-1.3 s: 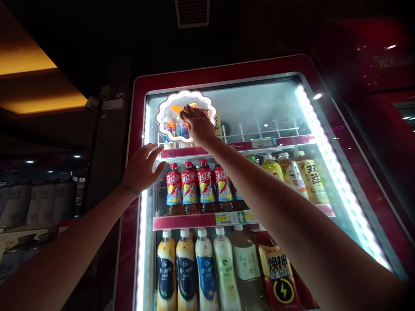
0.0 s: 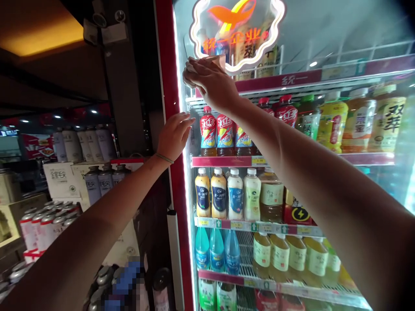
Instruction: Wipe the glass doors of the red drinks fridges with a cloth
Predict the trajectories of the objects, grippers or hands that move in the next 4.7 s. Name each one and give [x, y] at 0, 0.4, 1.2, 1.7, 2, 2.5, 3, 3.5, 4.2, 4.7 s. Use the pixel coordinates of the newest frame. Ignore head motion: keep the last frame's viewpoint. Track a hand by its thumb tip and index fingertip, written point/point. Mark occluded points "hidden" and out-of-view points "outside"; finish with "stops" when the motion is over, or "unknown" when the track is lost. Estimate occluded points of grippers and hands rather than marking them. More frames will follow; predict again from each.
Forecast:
small pale wiping cloth: [204, 67] [206, 95] [203, 147] [203, 167] [209, 166] [223, 150] [231, 110] [236, 71] [209, 54] [181, 40]
left hand: [189, 126]/[195, 121] [188, 148]/[196, 143] [182, 174]/[187, 171] [182, 174]/[184, 173] [182, 174]/[185, 170] [195, 161]/[198, 152] [199, 144]/[200, 130] [201, 133]/[206, 122] [200, 127]/[206, 112] [199, 128]/[206, 110]
right hand: [193, 84]/[179, 77] [199, 109]/[182, 105] [203, 163]/[181, 159] [204, 181]/[183, 173] [209, 179]/[190, 171] [225, 157]/[204, 148] [236, 124]/[213, 113] [233, 92]/[212, 79] [211, 66]/[189, 56] [184, 52]/[165, 45]

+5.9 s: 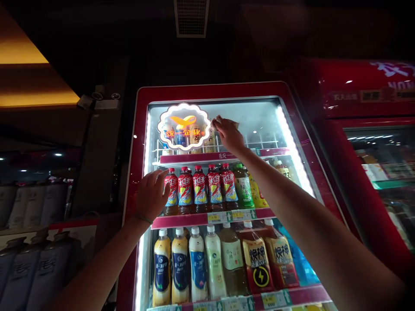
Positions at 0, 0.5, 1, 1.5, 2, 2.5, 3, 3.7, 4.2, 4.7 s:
small pale wiping cloth: [224, 124] [271, 123] [272, 125] [291, 126] [291, 136] [311, 138] [302, 147] [294, 137] [253, 139] [245, 141]
left hand: [168, 183]/[170, 171] [212, 172]/[212, 161] [232, 171]/[227, 158] [233, 172]/[229, 158] [232, 171]/[228, 159] [238, 169]/[233, 157] [240, 169]/[236, 156] [239, 168]/[235, 157] [235, 167]/[229, 158] [224, 170]/[225, 166]
right hand: [220, 130]/[210, 119] [267, 129]/[260, 120] [267, 132]/[258, 122] [287, 131]/[278, 122] [287, 143]/[274, 134] [304, 147]/[293, 135] [302, 155]/[290, 143] [284, 144]/[275, 133] [255, 145]/[243, 136] [243, 148]/[230, 141]

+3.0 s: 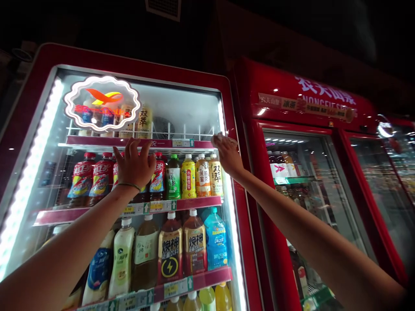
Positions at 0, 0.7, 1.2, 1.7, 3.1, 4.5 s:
small pale wiping cloth: [222, 140] [214, 129] [176, 126] [166, 127] [130, 129] [127, 146]
left hand: [152, 155]/[152, 142] [152, 154]/[151, 142] [146, 152]/[145, 143] [131, 155]/[137, 151] [99, 156]/[101, 149] [100, 157]/[103, 149]
right hand: [221, 147]/[213, 135] [205, 135]/[200, 123] [176, 132]/[167, 122] [163, 134]/[150, 125] [131, 138]/[117, 128] [136, 151]/[114, 148]

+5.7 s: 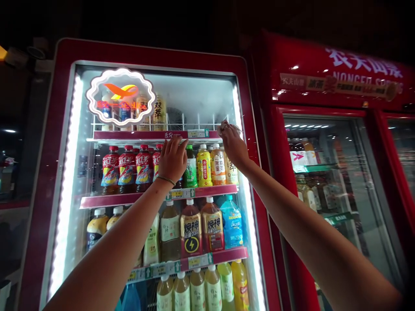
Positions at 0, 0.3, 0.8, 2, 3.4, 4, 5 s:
small pale wiping cloth: [228, 129] [236, 131] [243, 143] [251, 145] [224, 149] [222, 138] [192, 148]
left hand: [183, 150]/[189, 141] [189, 154]/[194, 143] [192, 157]/[199, 148] [193, 158]/[200, 149] [191, 157]/[197, 150] [188, 155]/[190, 149] [167, 158]/[174, 153]
right hand: [220, 138]/[214, 131] [228, 143]/[220, 135] [239, 150]/[234, 138] [244, 155]/[239, 145] [226, 154]/[213, 150] [221, 149]/[208, 141] [199, 156]/[184, 148]

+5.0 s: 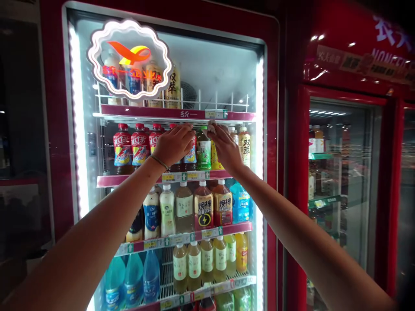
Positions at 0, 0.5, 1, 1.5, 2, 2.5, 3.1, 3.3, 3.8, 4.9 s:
small pale wiping cloth: [216, 130] [219, 131] [212, 121] [190, 131] [187, 119] [163, 126] [162, 117] [151, 130] [135, 119] [82, 118]
left hand: [190, 139]/[196, 135] [180, 137]/[184, 134] [177, 138]/[184, 133] [170, 139]/[174, 131] [155, 145]/[159, 136] [138, 143]/[143, 132] [126, 141]/[124, 130] [117, 142]/[120, 132] [100, 147]/[101, 136] [64, 150]/[69, 139]
right hand: [222, 139]/[207, 129] [220, 139]/[206, 129] [212, 136]/[199, 122] [196, 139]/[181, 130] [189, 135]/[173, 122] [174, 137]/[155, 124] [167, 131]/[147, 118] [159, 137]/[139, 128] [140, 133]/[118, 121] [94, 131]/[64, 120]

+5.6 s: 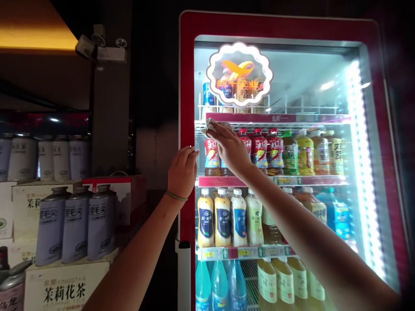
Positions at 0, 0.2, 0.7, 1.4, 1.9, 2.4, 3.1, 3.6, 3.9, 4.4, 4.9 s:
small pale wiping cloth: [214, 128] [205, 140] [215, 138] [224, 139] [236, 147] [250, 137] [266, 138] [284, 141] [291, 142] [303, 145] [304, 141]
left hand: [194, 158]/[201, 152] [194, 160]/[201, 155] [192, 161]/[200, 159] [196, 162]/[204, 158] [197, 161]/[208, 154] [224, 167]/[229, 153] [239, 173]/[244, 158] [260, 165]/[266, 151] [266, 158]/[272, 144] [265, 163]/[277, 145] [264, 164]/[277, 146]
right hand: [217, 142]/[197, 132] [214, 147]/[193, 139] [220, 150]/[201, 143] [230, 154]/[212, 145] [241, 155]/[223, 148] [256, 151]/[239, 142] [275, 150]/[258, 140] [284, 155]/[272, 141] [291, 154]/[278, 140] [305, 157]/[298, 141] [309, 156]/[298, 139]

